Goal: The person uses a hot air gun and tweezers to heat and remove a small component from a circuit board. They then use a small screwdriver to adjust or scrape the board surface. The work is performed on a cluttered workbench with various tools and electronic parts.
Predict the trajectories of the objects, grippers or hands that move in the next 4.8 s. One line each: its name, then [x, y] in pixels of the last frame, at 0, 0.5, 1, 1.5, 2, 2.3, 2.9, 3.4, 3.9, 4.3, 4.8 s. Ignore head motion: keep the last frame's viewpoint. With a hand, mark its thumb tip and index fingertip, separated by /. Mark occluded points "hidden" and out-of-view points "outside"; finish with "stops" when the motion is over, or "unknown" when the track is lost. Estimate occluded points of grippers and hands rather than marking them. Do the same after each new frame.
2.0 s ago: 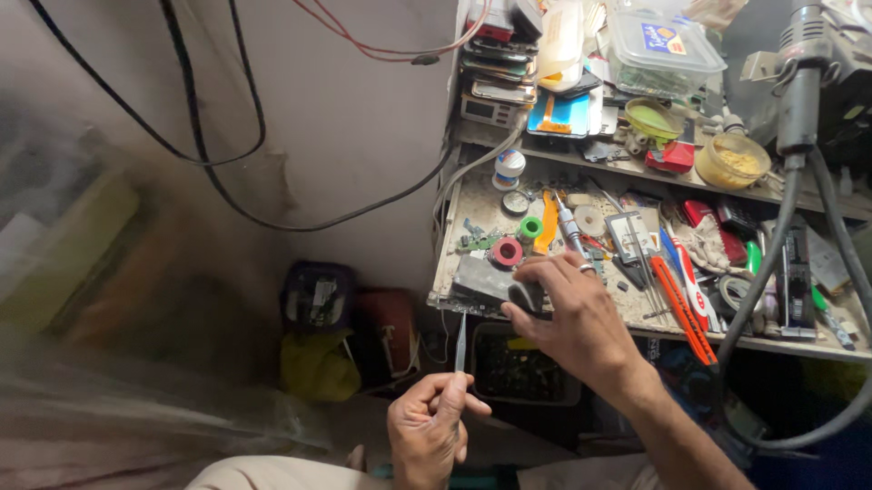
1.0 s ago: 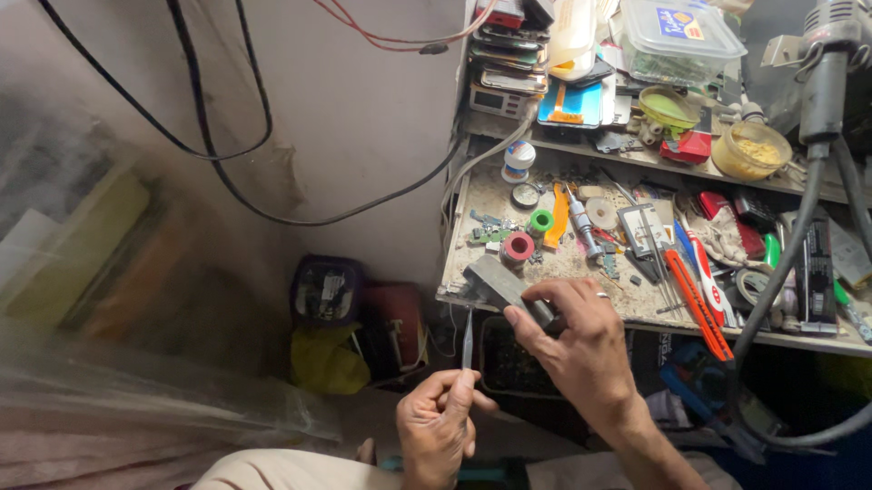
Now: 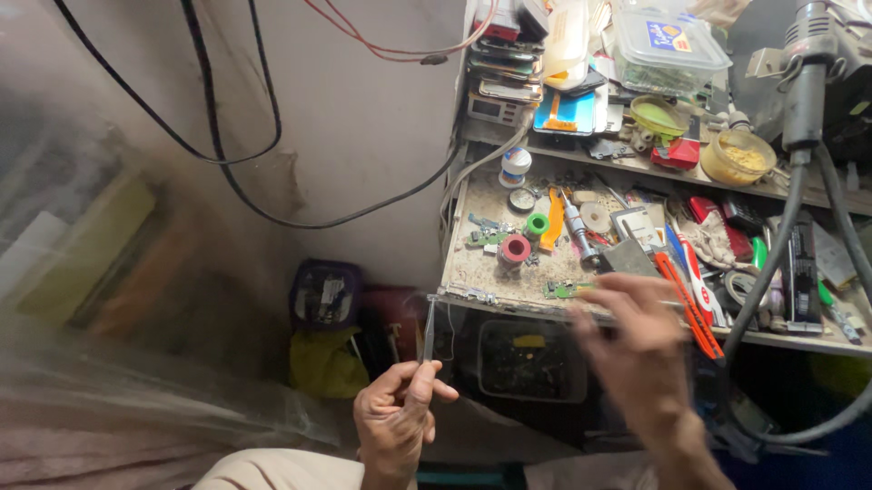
metal tweezers: [428, 338] [429, 337] [441, 344] [445, 345] [462, 352] [458, 329] [446, 308] [586, 368] [656, 320] [607, 320] [587, 314]
small dark circuit board with metal frame: [471, 294] [518, 279] [544, 278] [544, 278] [544, 278] [544, 278] [544, 278] [544, 278] [544, 278] [540, 280] [537, 273]
small green circuit board: [565, 290] [577, 291] [586, 292] [577, 296] [580, 283] stops
tiny metal component: [432, 297] [433, 298] [446, 306] [452, 308] [472, 316] [470, 290] [466, 273] stops
left hand: [425, 370]/[437, 368] [427, 371]/[439, 368] [437, 375]/[448, 375] [441, 377]/[451, 377] [458, 383]/[466, 384] [456, 352]/[455, 358] [445, 328]/[420, 339] [569, 402]/[562, 406] [560, 301]/[523, 290] [543, 297]/[521, 280] [536, 295]/[515, 284]
right hand: [572, 311]/[585, 296] [539, 290]/[539, 284] [574, 292]/[578, 296] [600, 293]/[608, 290] [592, 290]/[594, 277] [610, 359]/[613, 343] [592, 463]/[594, 451] [580, 420]/[585, 387] [645, 316]/[643, 289] [590, 309]/[604, 305] [570, 302]/[581, 299]

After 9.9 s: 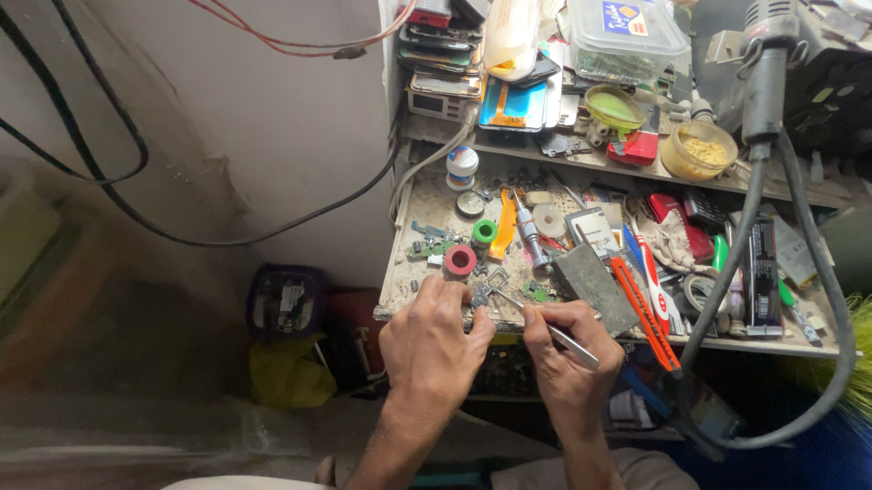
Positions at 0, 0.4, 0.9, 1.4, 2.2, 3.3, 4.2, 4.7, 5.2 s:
red wire spool: [459, 260] [459, 260] [459, 260] [459, 260] [459, 260] [459, 260] [459, 260] [475, 280] [486, 272]
left hand: [483, 311]/[464, 299] [482, 310]/[464, 299] [482, 310]/[462, 290] [483, 313]/[460, 268] [481, 311]/[446, 245] [479, 310]/[445, 244] [483, 314]/[447, 250] [484, 304]/[470, 279] [481, 297]/[476, 264]

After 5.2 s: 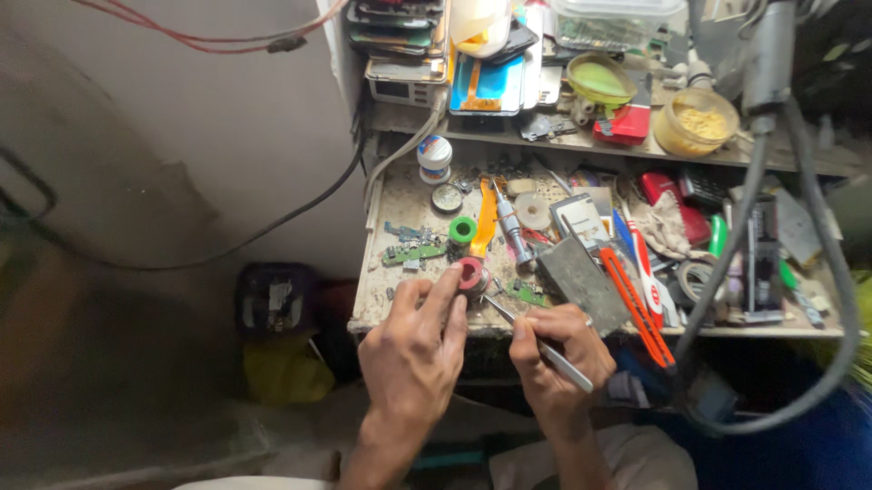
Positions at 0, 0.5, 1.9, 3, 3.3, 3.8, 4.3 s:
metal tweezers: [540, 344] [551, 346] [537, 360] [520, 385] stops
small dark circuit board with metal frame: [486, 289] [486, 289] [464, 298] [461, 333] stops
red wire spool: [469, 275] [447, 274] [431, 302] stops
left hand: [463, 305]/[456, 269] [457, 296]/[450, 285] [468, 345]/[443, 333] [456, 353]/[418, 307] [459, 356]/[415, 305] stops
right hand: [516, 319]/[532, 324] [527, 324]/[535, 331] [520, 354]/[533, 345] [497, 370]/[511, 362] [495, 373]/[509, 365] stops

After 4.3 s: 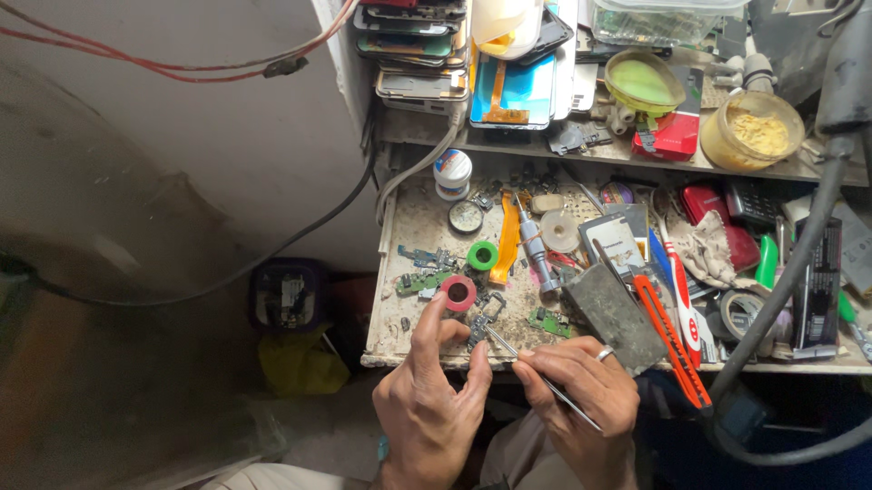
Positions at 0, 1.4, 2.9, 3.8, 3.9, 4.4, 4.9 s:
left hand: [482, 348]/[436, 291] [484, 349]/[437, 292] [487, 351]/[465, 338] stops

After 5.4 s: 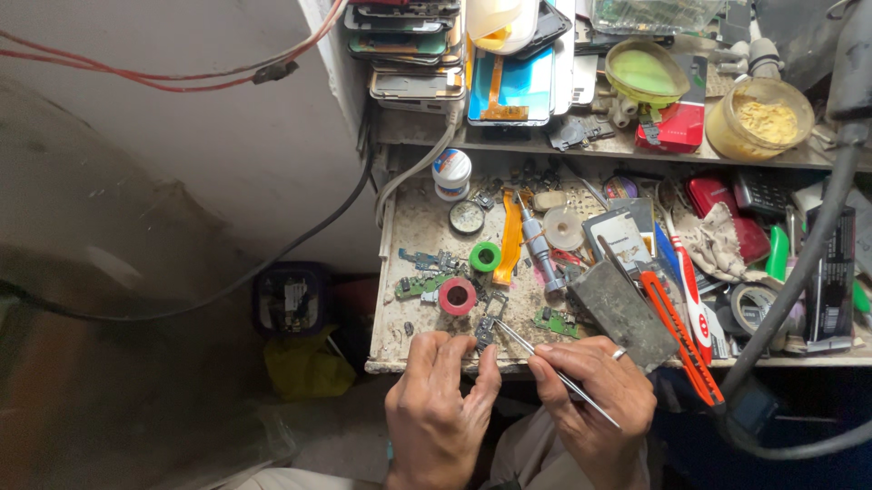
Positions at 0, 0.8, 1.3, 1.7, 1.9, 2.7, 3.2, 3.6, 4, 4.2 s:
metal tweezers: [559, 376] [556, 376] [559, 378] [556, 379] [556, 379] [556, 378] [563, 380] [577, 399] [581, 394] [581, 385]
left hand: [492, 351]/[470, 340] [493, 351]/[471, 340] [494, 351]/[472, 340] [493, 351]/[469, 340] [493, 351]/[471, 340] [493, 350]/[472, 339] [495, 350]/[471, 339] [493, 368]/[485, 347] [495, 372]/[481, 361] [483, 362]/[469, 353]
right hand: [533, 357]/[547, 352] [526, 362]/[542, 352] [530, 365]/[546, 356] [526, 367]/[541, 354] [527, 367]/[541, 355] [526, 367]/[542, 353] [536, 365]/[551, 354] [550, 386]/[560, 371] [559, 391]/[567, 376] [556, 374]/[567, 358]

